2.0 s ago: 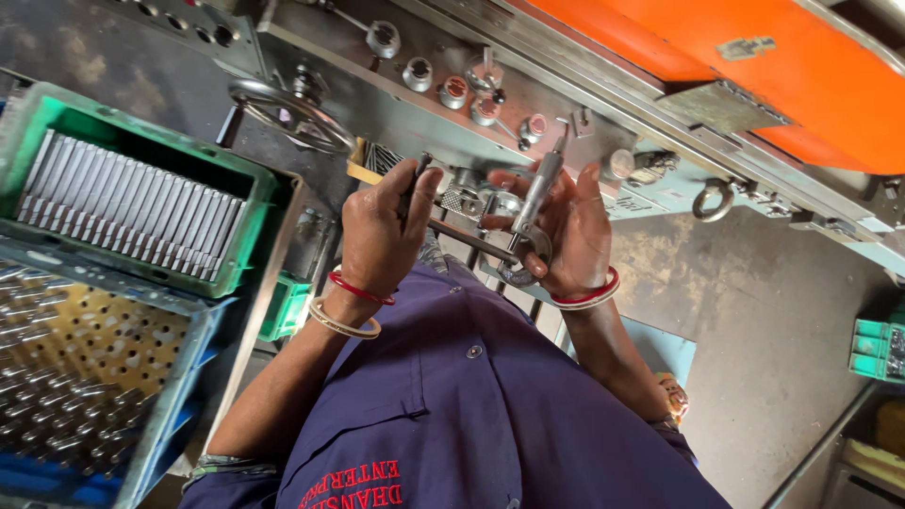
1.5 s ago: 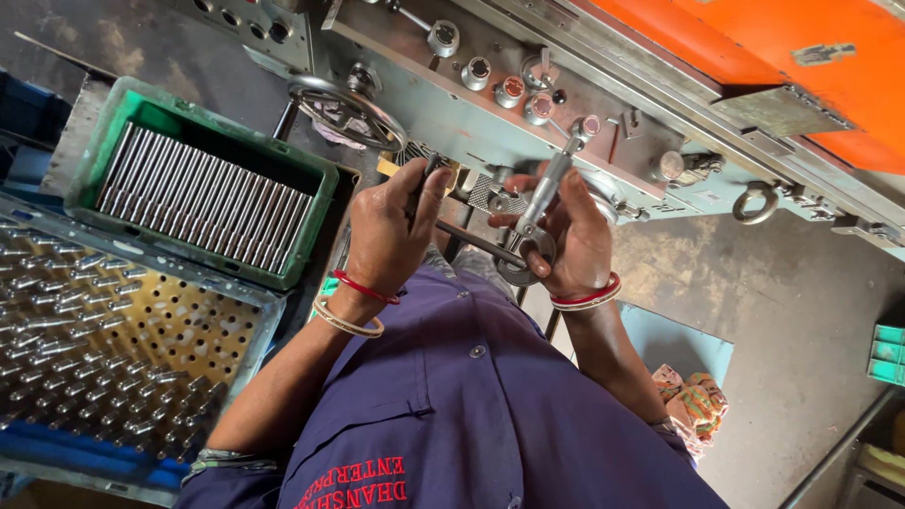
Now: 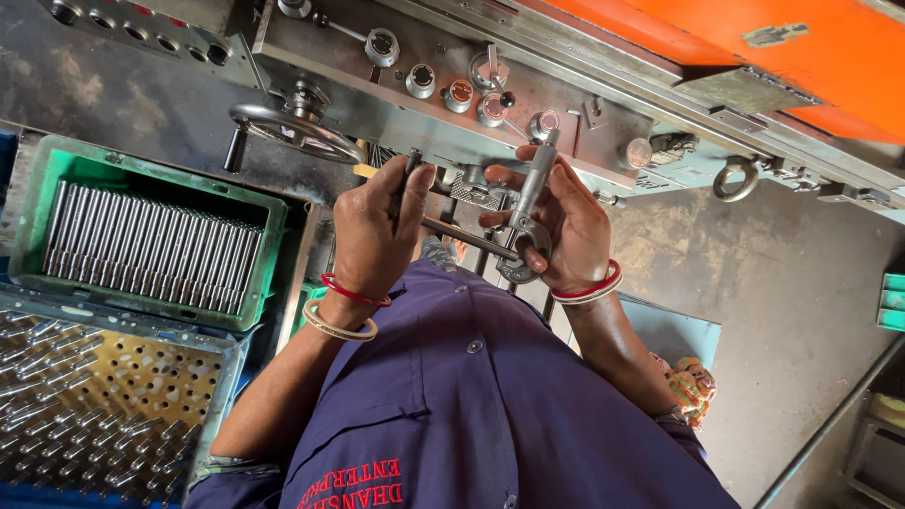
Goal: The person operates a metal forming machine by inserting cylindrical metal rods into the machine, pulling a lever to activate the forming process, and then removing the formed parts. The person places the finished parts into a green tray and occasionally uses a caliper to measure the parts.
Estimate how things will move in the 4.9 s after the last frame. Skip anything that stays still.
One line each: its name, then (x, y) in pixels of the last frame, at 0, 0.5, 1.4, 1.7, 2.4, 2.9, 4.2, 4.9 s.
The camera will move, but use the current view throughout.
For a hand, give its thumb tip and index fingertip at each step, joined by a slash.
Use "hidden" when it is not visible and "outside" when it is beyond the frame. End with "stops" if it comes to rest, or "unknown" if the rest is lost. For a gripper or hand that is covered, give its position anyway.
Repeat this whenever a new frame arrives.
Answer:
steel micrometer: (525, 212) (527, 211) (530, 213) (529, 215) (521, 214) (518, 214) (500, 213) (503, 212)
steel rod: (467, 236) (470, 234) (473, 237) (472, 239) (465, 243) (472, 242) (483, 251) (494, 256)
round metal clamp with pin: (406, 177) (411, 175) (414, 180) (414, 181) (404, 183) (413, 182) (431, 190) (442, 195)
left hand: (426, 169)/(422, 178) (432, 166)/(424, 182) (434, 172)/(430, 182) (434, 175)/(429, 185) (425, 175)/(422, 174) (434, 174)/(430, 186) (450, 183)/(441, 205) (464, 188)/(456, 199)

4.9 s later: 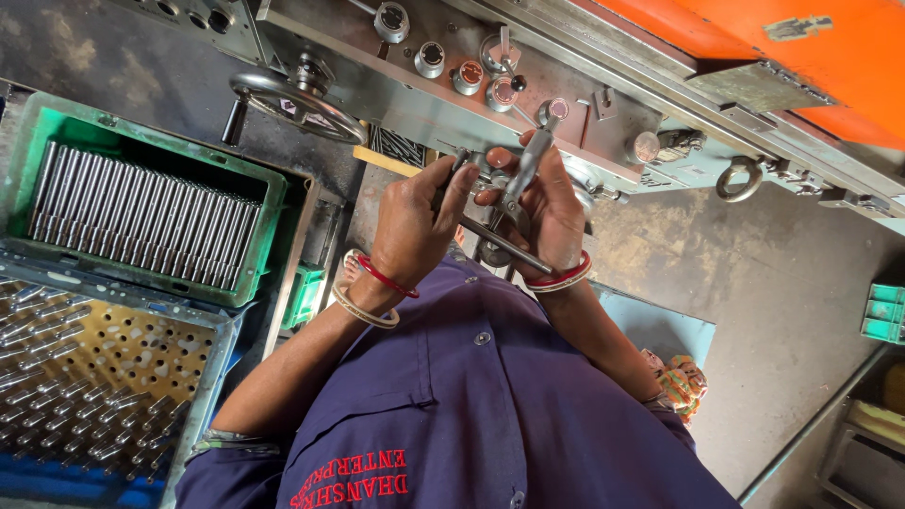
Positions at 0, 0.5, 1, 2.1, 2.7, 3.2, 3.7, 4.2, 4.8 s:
steel micrometer: (511, 198) (505, 199) (505, 203) (503, 205) (585, 288) hidden hidden hidden hidden
steel rod: (499, 242) (496, 245) (497, 248) (505, 260) (318, 226) (173, 199) (120, 192) (137, 132) (144, 147)
round metal clamp with pin: (450, 177) (447, 179) (444, 181) (460, 187) (271, 130) (120, 181) (49, 176) (97, 150) (113, 176)
left hand: (473, 169)/(463, 182) (469, 172)/(456, 191) (467, 174)/(455, 179) (478, 186)/(465, 180) (303, 118)/(295, 118) (159, 175)/(132, 174) (83, 162)/(55, 146) (89, 105)/(115, 127) (97, 125)/(139, 148)
right hand: (566, 155)/(525, 136) (565, 150)/(515, 144) (565, 159)/(523, 148) (560, 162)/(524, 151) (610, 260)/(609, 258) (606, 272)/(623, 268) (583, 82)/(583, 92) outside (181, 97)/(197, 125)

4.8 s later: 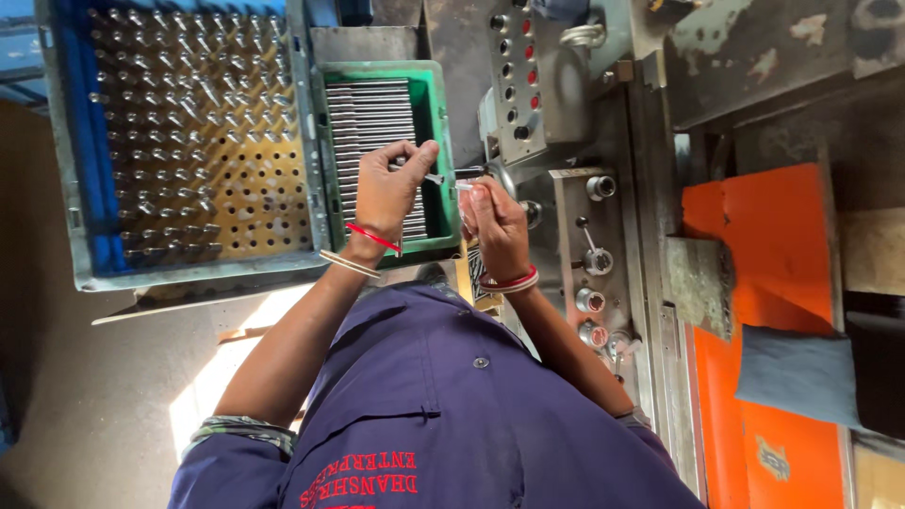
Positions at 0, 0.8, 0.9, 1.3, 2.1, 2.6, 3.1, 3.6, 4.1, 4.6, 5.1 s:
steel rod: (430, 177) (281, 230) (273, 231) (253, 223) hidden hidden hidden hidden hidden hidden hidden
round metal clamp with pin: (399, 164) (283, 161) (261, 161) (235, 165) (319, 158) (374, 153) (489, 191) (499, 185) (464, 191) (451, 189) (442, 225)
steel rod: hidden hidden hidden hidden (385, 200) (411, 181) (495, 226) (503, 224) (474, 240) (468, 239) (446, 270)
left hand: (433, 146)/(427, 173) (315, 157)/(314, 184) (294, 150)/(295, 180) (255, 142)/(265, 170) (247, 119)/(226, 126) (383, 128)/(385, 167) (483, 169)/(500, 186) (510, 168)/(524, 177) (502, 191)/(487, 190) (494, 193)/(480, 213) (478, 243)/(452, 251)
right hand: (479, 190)/(462, 201) (324, 193)/(338, 195) (300, 195)/(311, 193) (265, 214)/(271, 206) (362, 199)/(372, 183) (436, 205)/(442, 219) (509, 254)/(519, 258) (510, 245)/(511, 254) (516, 233)/(501, 244) (481, 255)/(487, 239) (432, 292)/(471, 323)

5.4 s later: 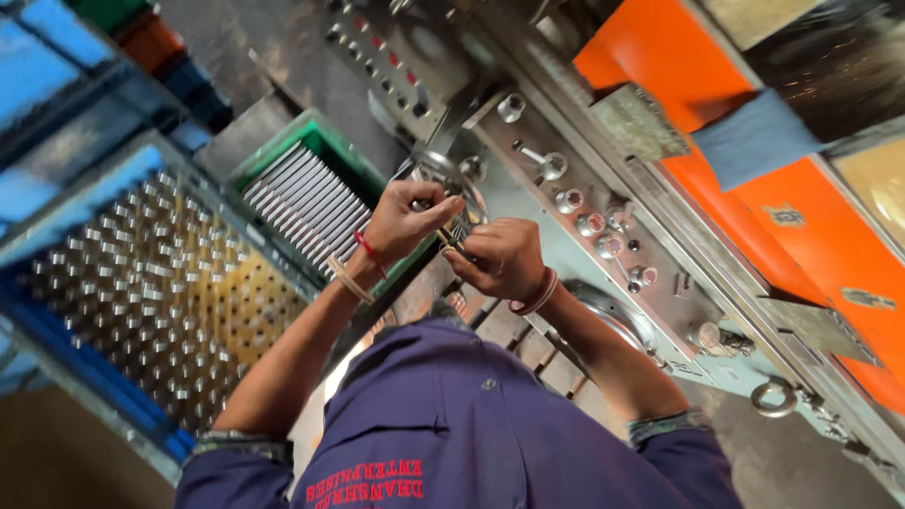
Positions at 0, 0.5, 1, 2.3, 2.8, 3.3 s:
round metal clamp with pin: (421, 206) (313, 233) outside hidden hidden hidden
steel rod: (448, 238) (316, 270) hidden hidden hidden hidden
steel rod: hidden hidden hidden hidden (872, 45) (835, 124)
left hand: (445, 193)/(438, 207) (312, 205)/(315, 209) outside/(656, 5) (836, 96)/(828, 101) (848, 88)/(837, 97) outside/(895, 45)
right hand: (454, 256)/(494, 265) (550, 361)/(560, 376) (899, 387)/outside outside outside outside

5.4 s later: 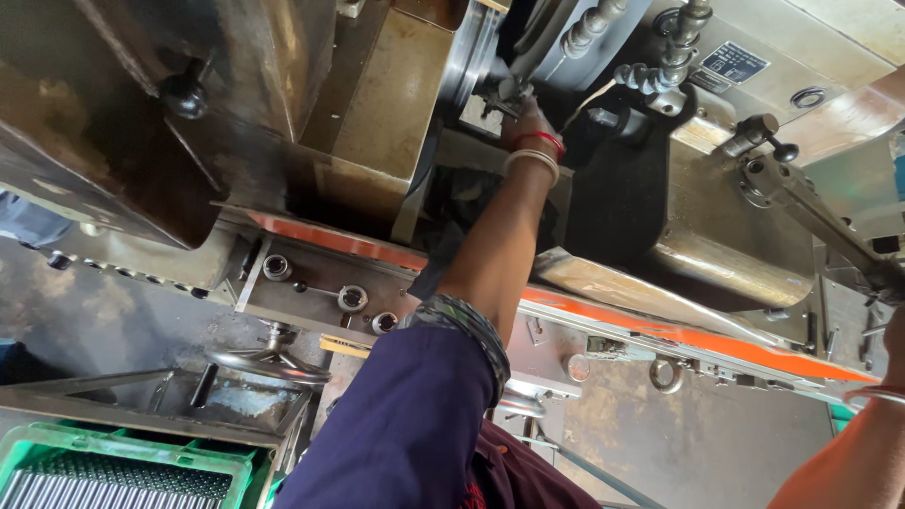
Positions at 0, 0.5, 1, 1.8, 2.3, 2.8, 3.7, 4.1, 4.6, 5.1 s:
steel rod: hidden (537, 107) (577, 134) (167, 384) (143, 444) outside hidden hidden hidden hidden
round metal clamp with pin: hidden (492, 105) (362, 189) (73, 377) (20, 454) outside outside outside outside outside
left hand: (527, 77)/(527, 90) (518, 72)/(518, 70) (577, 78)/(587, 76) (105, 327)/(128, 337) (51, 398)/(79, 411) outside outside outside (81, 478)/(111, 466) (132, 499)/(161, 493)
right hand: (877, 296)/(892, 295) (871, 314)/(893, 308) (804, 358)/(851, 355) (249, 349)/(249, 330) (102, 406)/(127, 429) outside outside outside outside outside

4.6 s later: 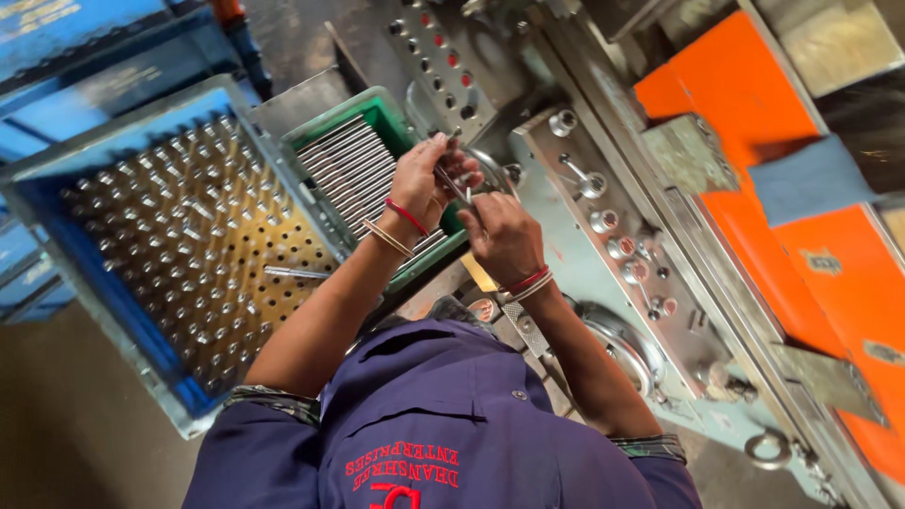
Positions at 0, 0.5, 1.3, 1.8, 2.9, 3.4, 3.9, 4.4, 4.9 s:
round metal clamp with pin: (444, 153) (450, 171) (472, 164) (366, 186) outside hidden hidden hidden hidden
steel rod: (454, 188) (483, 206) (491, 204) (371, 218) (874, 126) hidden hidden hidden hidden
left hand: (442, 133)/(454, 143) (485, 159)/(480, 178) (509, 148)/(500, 177) (367, 160)/(370, 166) outside (902, 145)/(886, 145) (888, 165)/(876, 167) (866, 186)/(857, 185) (866, 186)/(858, 184)
right hand: (460, 214)/(478, 206) (507, 219)/(509, 215) (509, 223)/(520, 261) (568, 324)/(569, 348) outside outside outside outside outside

